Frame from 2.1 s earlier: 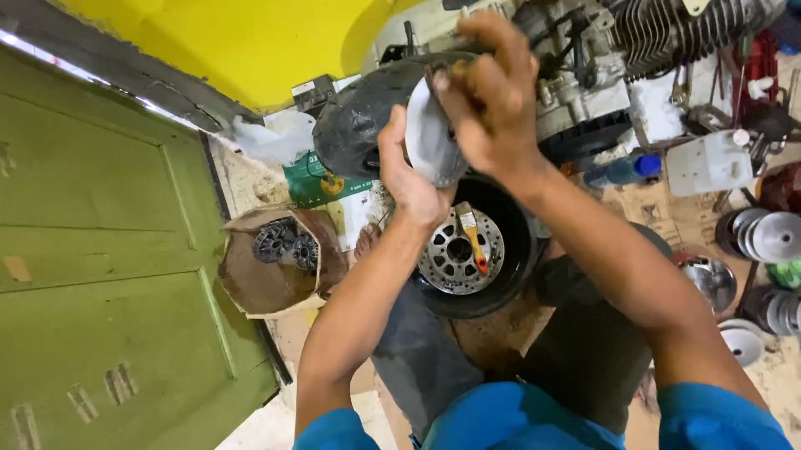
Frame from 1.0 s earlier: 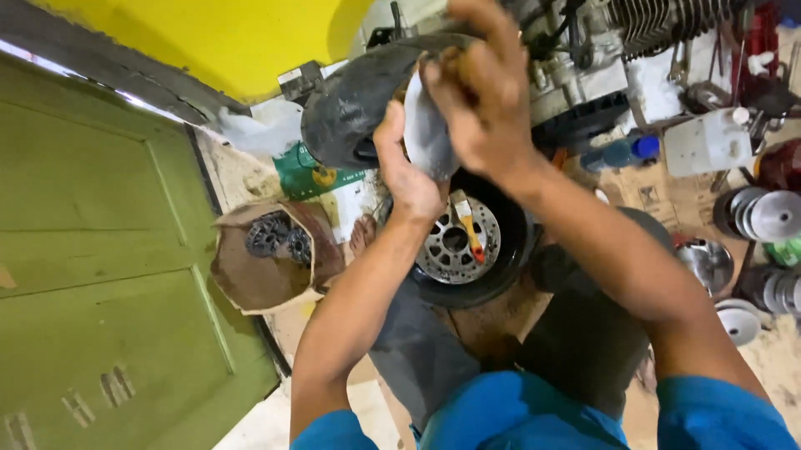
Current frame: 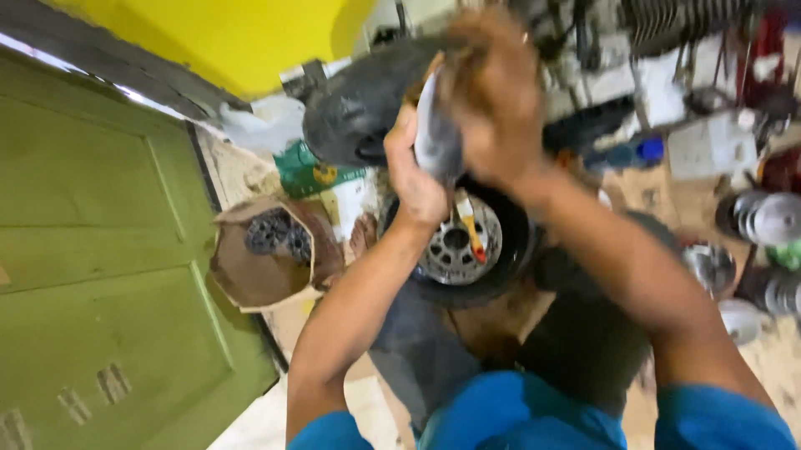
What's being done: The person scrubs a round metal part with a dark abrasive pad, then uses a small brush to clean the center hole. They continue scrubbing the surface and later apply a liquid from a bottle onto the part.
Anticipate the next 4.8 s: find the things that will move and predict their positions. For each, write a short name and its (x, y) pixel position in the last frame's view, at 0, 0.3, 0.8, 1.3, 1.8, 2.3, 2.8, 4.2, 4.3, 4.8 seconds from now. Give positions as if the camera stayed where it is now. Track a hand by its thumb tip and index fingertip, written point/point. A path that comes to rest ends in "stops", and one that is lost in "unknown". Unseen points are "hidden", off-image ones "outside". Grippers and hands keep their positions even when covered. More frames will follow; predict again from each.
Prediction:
round silver metal pulley disc: (439, 122) (439, 123) (436, 123) (426, 112) (430, 111) (426, 116) (428, 116) (436, 119) (438, 112) (444, 123)
small dark abrasive pad: (456, 75) (452, 65) (446, 96) (432, 138) (440, 116) (444, 70) (442, 75) (439, 64) (434, 123) (458, 72)
left hand: (407, 112)/(438, 67) (403, 112)/(442, 62) (397, 112)/(420, 132) (377, 117)/(434, 53) (390, 98)/(434, 49) (383, 98)/(431, 95) (378, 98)/(432, 56) (391, 95)/(442, 74) (399, 109)/(433, 138) (407, 110)/(446, 77)
right hand: (452, 69)/(458, 32) (448, 52)/(475, 81) (412, 110)/(437, 61) (417, 150)/(437, 151) (426, 118)/(432, 74) (443, 79)/(445, 65) (436, 72)/(466, 92) (439, 60)/(461, 79) (410, 134)/(413, 119) (460, 67)/(460, 32)

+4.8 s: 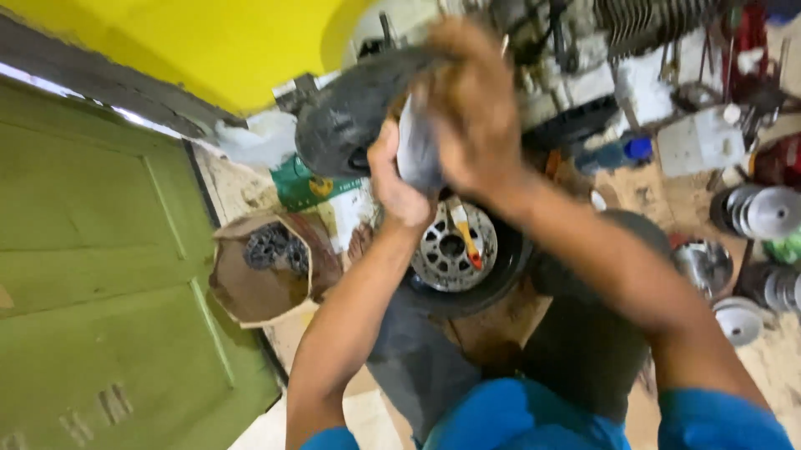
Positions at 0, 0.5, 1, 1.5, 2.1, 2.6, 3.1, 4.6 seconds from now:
round silver metal pulley disc: (423, 138) (418, 138) (419, 131) (408, 120) (425, 131) (406, 127) (401, 126) (421, 141)
small dark abrasive pad: (432, 90) (425, 82) (428, 75) (446, 98) (445, 73) (416, 95) (401, 124) (427, 90)
left hand: (387, 127)/(422, 95) (385, 135)/(414, 79) (371, 126)/(418, 97) (355, 139)/(370, 51) (379, 120)/(438, 88) (357, 108)/(419, 87) (362, 107)/(407, 88) (387, 110)/(431, 95)
right hand: (434, 84)/(430, 52) (423, 84)/(441, 99) (421, 65)/(440, 77) (434, 102)/(456, 109) (444, 62)/(469, 82) (410, 109)/(419, 66) (381, 153)/(377, 86) (421, 86)/(434, 92)

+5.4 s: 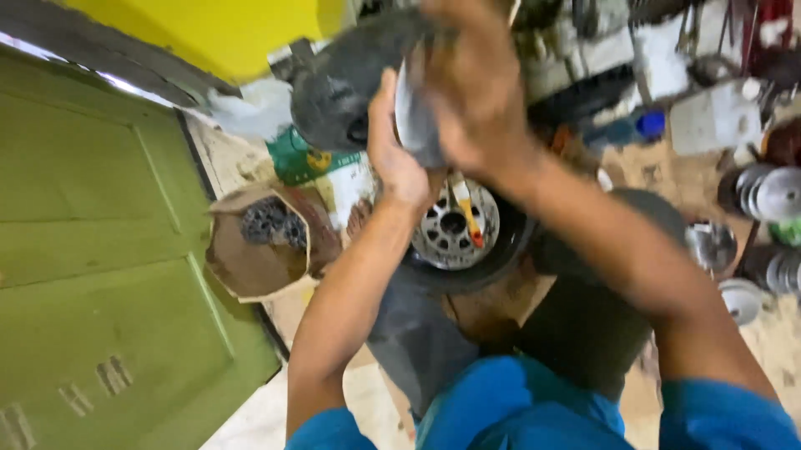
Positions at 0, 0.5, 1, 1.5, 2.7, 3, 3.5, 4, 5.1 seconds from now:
round silver metal pulley disc: (423, 109) (429, 100) (424, 101) (418, 97) (400, 88) (406, 90) (411, 91) (404, 90) (420, 97)
small dark abrasive pad: (433, 58) (424, 28) (426, 38) (429, 64) (413, 131) (411, 126) (420, 131) (427, 132) (430, 54)
left hand: (381, 81)/(431, 66) (386, 77)/(430, 63) (383, 80)/(432, 66) (371, 83)/(412, 87) (336, 84)/(402, 67) (348, 77)/(426, 47) (351, 76)/(435, 54) (324, 86)/(409, 46) (374, 89)/(421, 91)
right hand: (419, 70)/(422, 69) (422, 48)/(435, 42) (426, 61)/(445, 29) (412, 92)/(422, 59) (411, 125)/(417, 92) (403, 127)/(405, 119) (418, 139)/(424, 137) (419, 138)/(431, 136) (408, 72)/(408, 55)

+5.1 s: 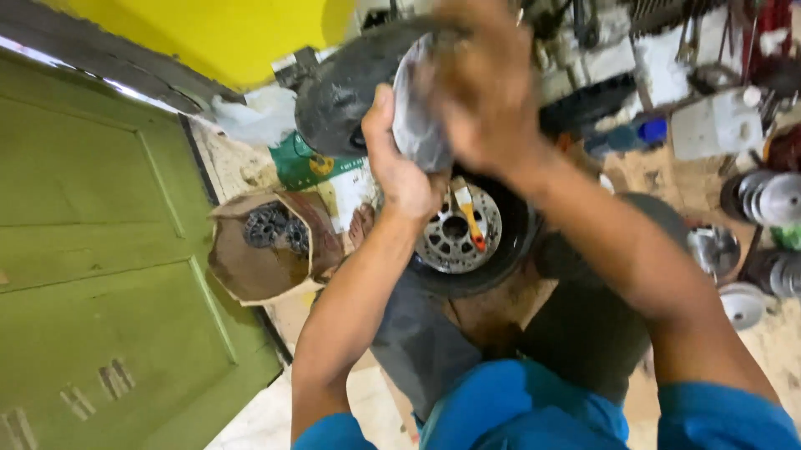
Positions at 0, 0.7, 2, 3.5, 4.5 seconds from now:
small dark abrasive pad: (438, 60) (452, 57) (436, 58) (445, 38) (419, 125)
left hand: (381, 94)/(428, 96) (397, 95)/(436, 90) (387, 99)/(419, 94) (383, 102)/(434, 59) (388, 96)/(431, 88)
right hand: (415, 78)/(417, 61) (439, 64)/(450, 73) (420, 84)/(424, 75) (447, 48)/(453, 52) (416, 107)/(427, 54)

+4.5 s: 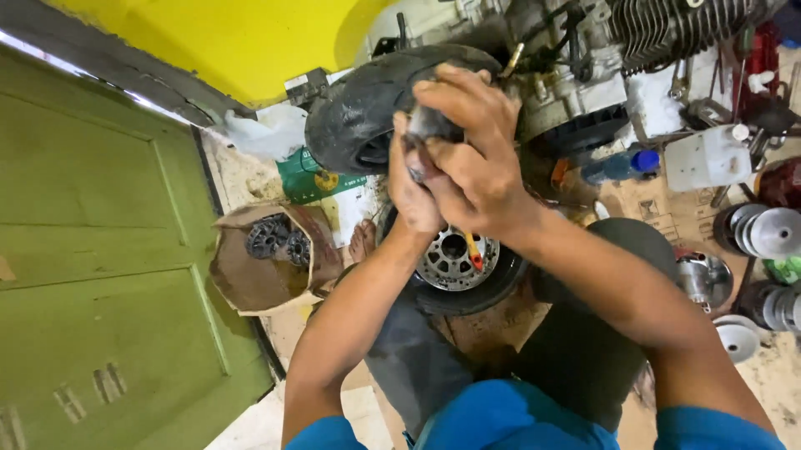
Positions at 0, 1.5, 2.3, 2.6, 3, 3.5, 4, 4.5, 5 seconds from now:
round silver metal pulley disc: (429, 130) (435, 137) (406, 116) (435, 113) (440, 123) (431, 135) (418, 129) (427, 134) (427, 129)
small dark abrasive pad: (423, 148) (452, 101) (461, 134) (486, 77) (483, 84) (429, 133) (433, 114) (434, 76) (419, 78)
left hand: (395, 121)/(435, 116) (391, 129)/(440, 105) (356, 122)/(415, 62) (360, 129)/(429, 85) (382, 126)/(452, 81) (393, 136)/(410, 154) (384, 106)/(414, 61) (386, 108)/(427, 74) (386, 105)/(416, 69)
right hand: (420, 132)/(431, 86) (445, 116)/(462, 119) (451, 120)/(464, 126) (475, 87)/(496, 90) (475, 90)/(500, 91) (430, 123)/(437, 134) (428, 112)/(426, 108) (420, 93)/(438, 99) (408, 90)/(416, 66)

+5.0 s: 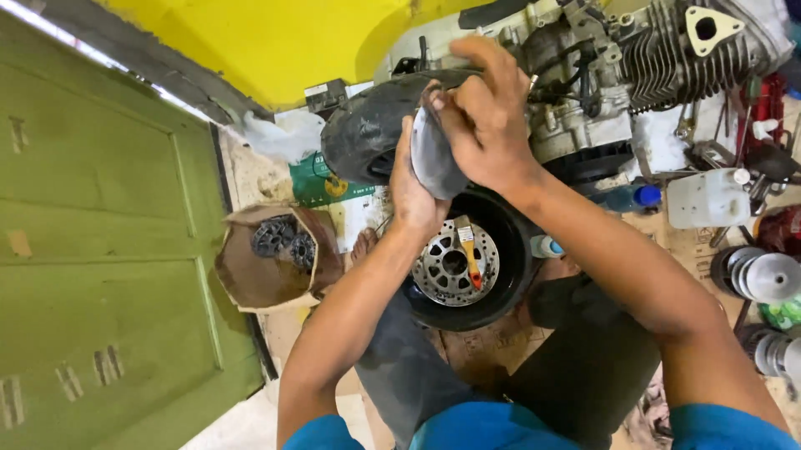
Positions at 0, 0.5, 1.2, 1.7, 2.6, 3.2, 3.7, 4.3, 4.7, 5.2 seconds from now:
small dark abrasive pad: (437, 100) (447, 117) (437, 131) (452, 102) (442, 115) (445, 105) (443, 117) (442, 142) (470, 106) (461, 83)
left hand: (404, 121)/(434, 89) (411, 131)/(449, 121) (405, 129)/(427, 86) (411, 131)/(445, 102) (403, 124)/(430, 82) (398, 132)/(439, 114) (403, 127)/(440, 100) (407, 132)/(446, 142) (408, 124)/(439, 85) (409, 129)/(442, 107)
right hand: (426, 110)/(435, 89) (430, 136)/(441, 140) (426, 125)/(425, 107) (441, 111)/(458, 124) (437, 116)/(446, 131) (432, 124)/(436, 120) (438, 126)/(451, 135) (421, 167)/(430, 125) (457, 110)/(470, 123) (452, 105)/(476, 95)

